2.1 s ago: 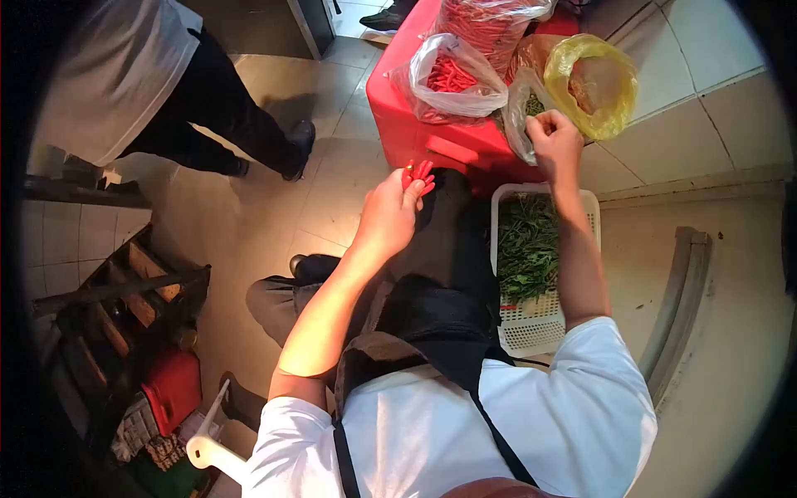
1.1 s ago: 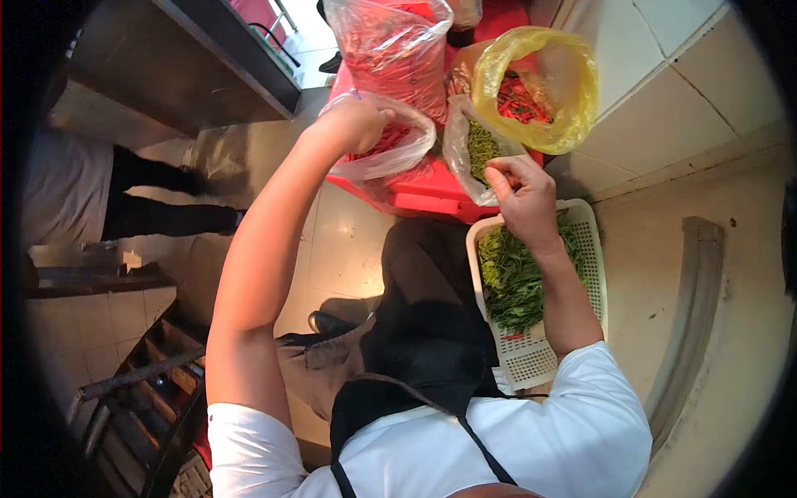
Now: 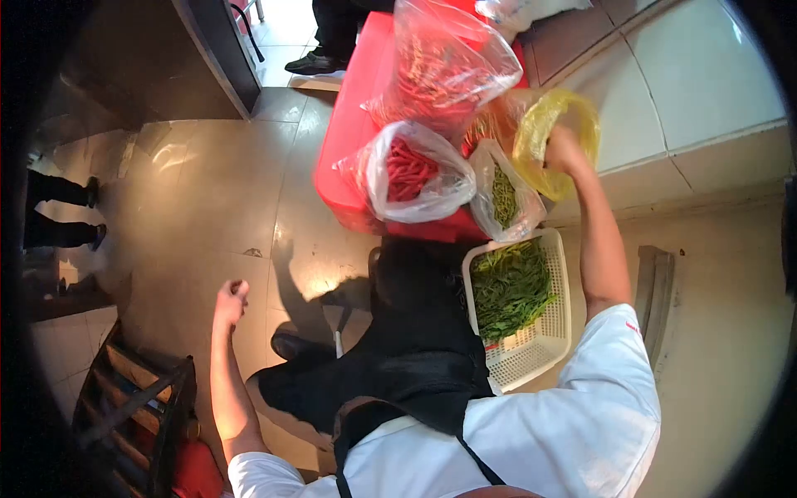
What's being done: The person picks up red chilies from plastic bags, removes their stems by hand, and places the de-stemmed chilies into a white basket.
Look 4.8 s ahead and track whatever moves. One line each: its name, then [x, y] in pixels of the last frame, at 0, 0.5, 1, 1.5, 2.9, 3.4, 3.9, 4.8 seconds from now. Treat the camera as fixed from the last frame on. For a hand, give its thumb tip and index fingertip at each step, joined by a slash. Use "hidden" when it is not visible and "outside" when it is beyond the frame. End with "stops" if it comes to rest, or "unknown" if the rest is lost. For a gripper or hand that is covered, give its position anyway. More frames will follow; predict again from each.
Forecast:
left hand: [246, 283]/[243, 283] [227, 356]/[224, 361] [235, 320]/[232, 317] [250, 387]/[237, 387] [104, 364]/[115, 371] [63, 270]/[69, 279] unknown
right hand: [540, 150]/[539, 140] [477, 135]/[474, 130] [507, 135]/[508, 126] [499, 124]/[503, 117] [165, 168]/[167, 166] [136, 88]/[140, 92] [84, 75]/[91, 76] unknown

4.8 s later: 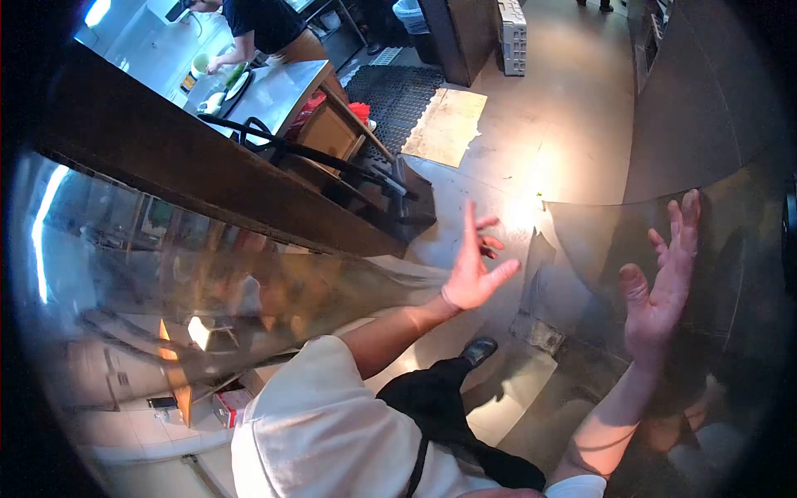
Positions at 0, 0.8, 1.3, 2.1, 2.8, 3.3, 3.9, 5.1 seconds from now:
clear plastic strip curtain: [473, 280] [459, 287] [331, 468] stops
white plastic chair: hidden hidden hidden [279, 482] [279, 482] [279, 482] [296, 477] hidden
left hand: [514, 265]/[466, 203] [420, 339]/[406, 304] [354, 476]/[364, 468] [299, 399]/[297, 394] [291, 443]/[290, 440] [301, 483]/[305, 478] [294, 492]/[295, 487] [299, 496]/[301, 492]
right hand: [628, 268]/[687, 203] [518, 457]/[557, 424] outside outside outside outside outside outside

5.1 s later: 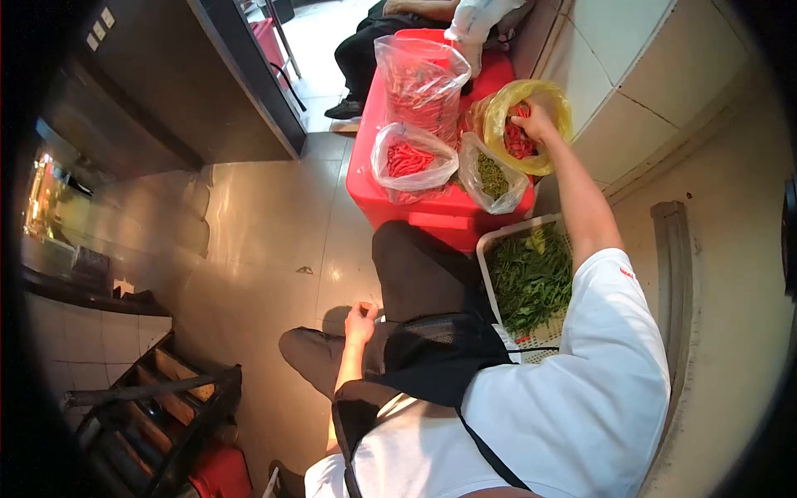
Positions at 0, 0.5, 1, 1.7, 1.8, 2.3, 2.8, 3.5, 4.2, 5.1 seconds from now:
handful of red chilies: hidden hidden hidden hidden hidden hidden [526, 120] [369, 255] [324, 280] [348, 278]
left hand: [376, 306]/[370, 309] [374, 308]/[369, 309] [371, 308]/[367, 309] [382, 310]/[374, 310] [382, 310]/[375, 310] [378, 308]/[371, 308] [369, 305]/[364, 305] [353, 248]/[366, 221] [288, 276]/[301, 271] [353, 271]/[360, 272]
right hand: [513, 119]/[518, 100] [520, 115]/[522, 105] [514, 108]/[516, 104] [513, 121]/[514, 121] [511, 129]/[515, 125] [499, 114]/[499, 112] [522, 97]/[519, 98] [367, 236]/[366, 236] [347, 274]/[352, 272] [365, 262]/[368, 262]

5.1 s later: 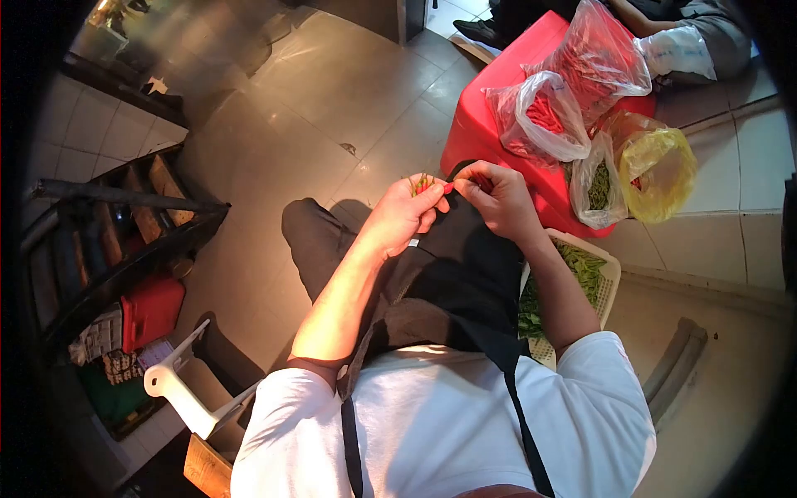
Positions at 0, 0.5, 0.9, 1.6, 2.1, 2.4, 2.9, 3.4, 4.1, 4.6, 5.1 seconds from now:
handful of red chilies: [431, 188] [462, 192] [518, 190] [542, 209] [551, 212] [574, 205] [585, 200] [586, 210] [583, 213] [584, 204] [578, 208]
small bunch of red chilies: hidden hidden [621, 195] [581, 216] [590, 211] [627, 195] [617, 200] [619, 200] [622, 195] [625, 192] [628, 190]
left hand: [442, 186]/[447, 190] [476, 194]/[479, 198] [530, 199]/[532, 199] [557, 221]/[563, 216] [557, 221]/[554, 226] [579, 212]/[575, 214] [589, 208]/[582, 212] [587, 219]/[580, 225] [585, 220]/[576, 227] [588, 210]/[577, 217] [585, 215]/[571, 222]
right hand: [461, 184]/[463, 186] [556, 178]/[549, 188] [620, 183]/[621, 180] [566, 214]/[562, 211] [572, 215]/[570, 220] [608, 192]/[606, 200] [598, 200]/[594, 199] [604, 208]/[601, 210] [595, 212]/[591, 210] [613, 191]/[610, 185] [592, 202]/[590, 200]

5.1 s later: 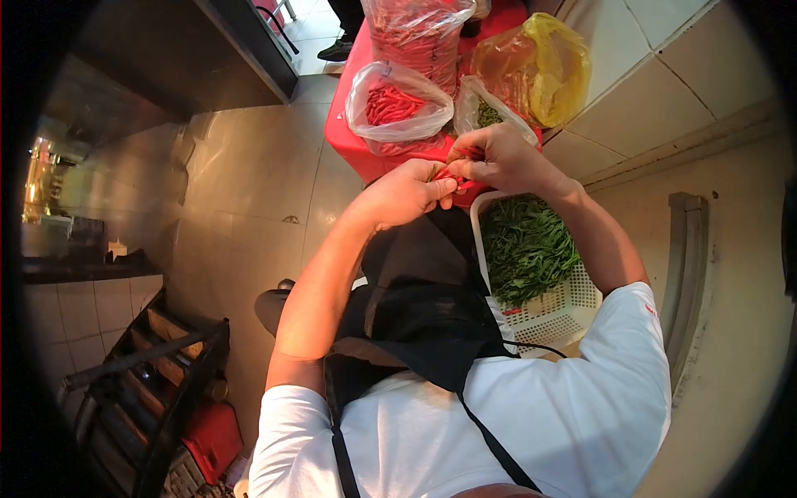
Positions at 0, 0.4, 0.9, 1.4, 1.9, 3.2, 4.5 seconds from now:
handful of red chilies: [448, 179] [450, 181] [442, 183] [434, 181] [436, 184] [435, 191] [393, 97]
left hand: [459, 182]/[450, 198] [458, 186]/[451, 201] [458, 187]/[447, 204] [445, 187]/[446, 198] [440, 189]/[444, 199] [436, 197]/[433, 202] [371, 66]/[396, 70]
right hand: [456, 166]/[457, 163] [480, 130]/[485, 138] [440, 167]/[444, 161] [443, 169]/[447, 165] [482, 120]/[489, 123] [447, 169]/[447, 174] [480, 123]/[479, 129]

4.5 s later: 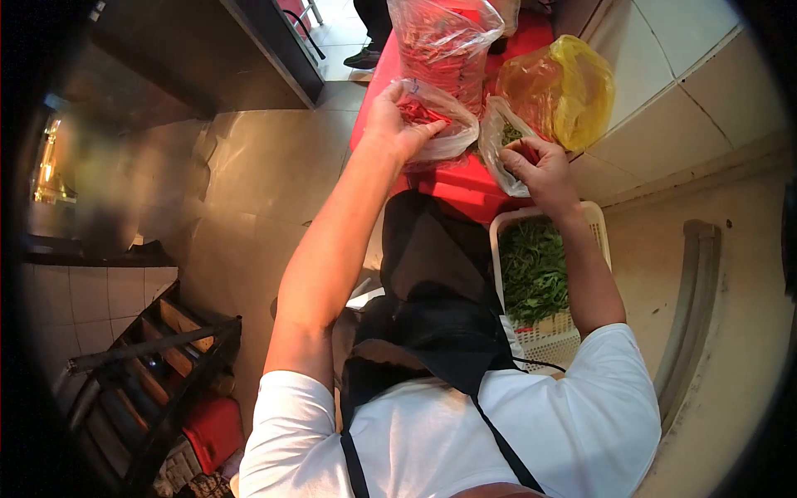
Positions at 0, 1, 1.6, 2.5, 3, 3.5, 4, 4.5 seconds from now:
small bunch of red chilies: [528, 152] [429, 183] [397, 178] [409, 199] [371, 209] [298, 264] [308, 256] [332, 248]
left hand: [399, 84]/[423, 88] [413, 186]/[409, 181] [390, 192]/[388, 183] [390, 203]/[397, 188] [355, 224]/[354, 205] [288, 284]/[285, 268] [292, 281]/[295, 269] [307, 282]/[312, 272]
right hand: [505, 149]/[503, 154] [457, 134]/[438, 154] [426, 158]/[423, 168] [398, 204]/[394, 200] [365, 216]/[365, 212] [296, 263]/[299, 266] [298, 262]/[302, 260] [326, 244]/[333, 248]

